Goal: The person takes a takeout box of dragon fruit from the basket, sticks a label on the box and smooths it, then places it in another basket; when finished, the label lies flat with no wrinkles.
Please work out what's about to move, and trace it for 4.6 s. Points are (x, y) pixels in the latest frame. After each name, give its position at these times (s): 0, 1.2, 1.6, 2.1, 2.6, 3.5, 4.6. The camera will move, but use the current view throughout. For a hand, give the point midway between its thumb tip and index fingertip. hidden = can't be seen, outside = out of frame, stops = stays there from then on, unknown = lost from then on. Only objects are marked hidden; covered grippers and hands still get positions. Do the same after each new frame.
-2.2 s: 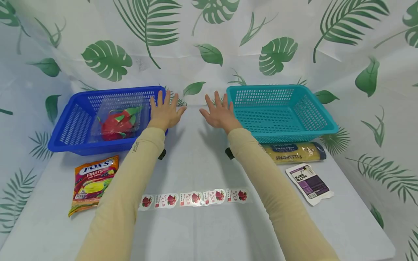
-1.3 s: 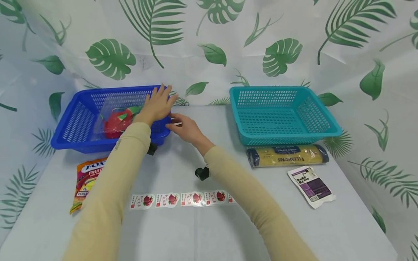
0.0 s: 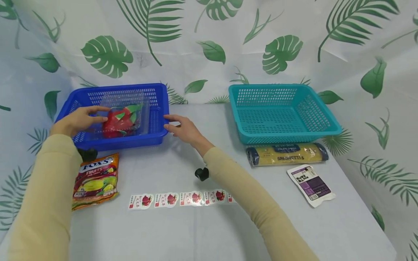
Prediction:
clear plastic box of dragon fruit: (121, 117) (133, 115) (134, 114) (134, 115) (135, 115) (133, 112) (141, 96)
left hand: (117, 113) (128, 113) (128, 113) (128, 113) (129, 114) (126, 107) (130, 90)
right hand: (172, 121) (172, 121) (172, 122) (171, 122) (171, 122) (171, 122) (171, 94)

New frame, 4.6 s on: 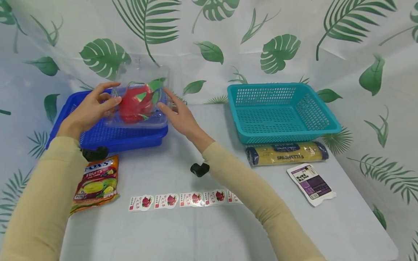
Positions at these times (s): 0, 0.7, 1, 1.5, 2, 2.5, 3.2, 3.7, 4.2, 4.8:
clear plastic box of dragon fruit: (139, 98) (164, 100) (171, 101) (179, 103) (188, 109) (193, 115) (199, 126) (200, 130) (200, 132) (199, 134)
left hand: (128, 92) (154, 94) (162, 96) (171, 99) (179, 106) (186, 113) (194, 123) (194, 124) (195, 128) (193, 129)
right hand: (169, 95) (191, 95) (199, 96) (208, 100) (215, 105) (220, 111) (226, 120) (226, 123) (227, 126) (225, 127)

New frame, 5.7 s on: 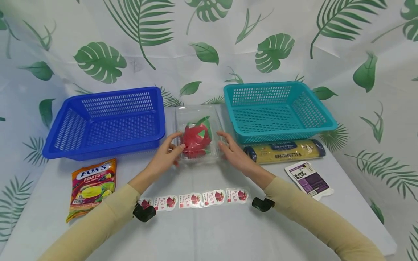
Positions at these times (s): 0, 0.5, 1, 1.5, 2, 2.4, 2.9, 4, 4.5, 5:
left hand: (191, 139) (190, 135) (190, 138) (190, 136) (185, 140) (187, 159) (229, 192) (232, 193) stops
right hand: (226, 137) (224, 135) (225, 136) (225, 135) (228, 138) (240, 155) (250, 185) (249, 194) (251, 193) (252, 192)

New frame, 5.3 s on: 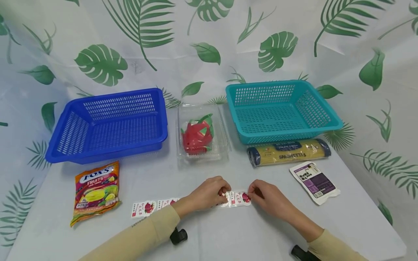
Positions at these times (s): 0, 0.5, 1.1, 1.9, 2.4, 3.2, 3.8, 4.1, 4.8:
dragon fruit sticker label: (241, 198) (241, 198) (241, 198) (239, 198) (250, 191) (245, 180) (239, 166) (239, 163) (233, 151)
left hand: (236, 195) (236, 195) (236, 195) (236, 195) (236, 195) (245, 176) (244, 165) (245, 164) (240, 151)
right hand: (256, 194) (255, 196) (253, 195) (255, 194) (261, 189) (252, 174) (250, 156) (250, 150) (249, 148)

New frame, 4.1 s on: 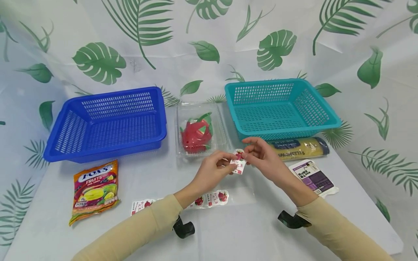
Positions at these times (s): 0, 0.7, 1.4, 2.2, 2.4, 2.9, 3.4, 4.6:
dragon fruit sticker label: (238, 162) (232, 149) (228, 144) (213, 129) (207, 123) (201, 119) stops
left hand: (244, 162) (239, 150) (235, 143) (218, 126) (212, 122) (205, 116) stops
right hand: (249, 148) (248, 146) (238, 143) (221, 126) (216, 122) (209, 117) stops

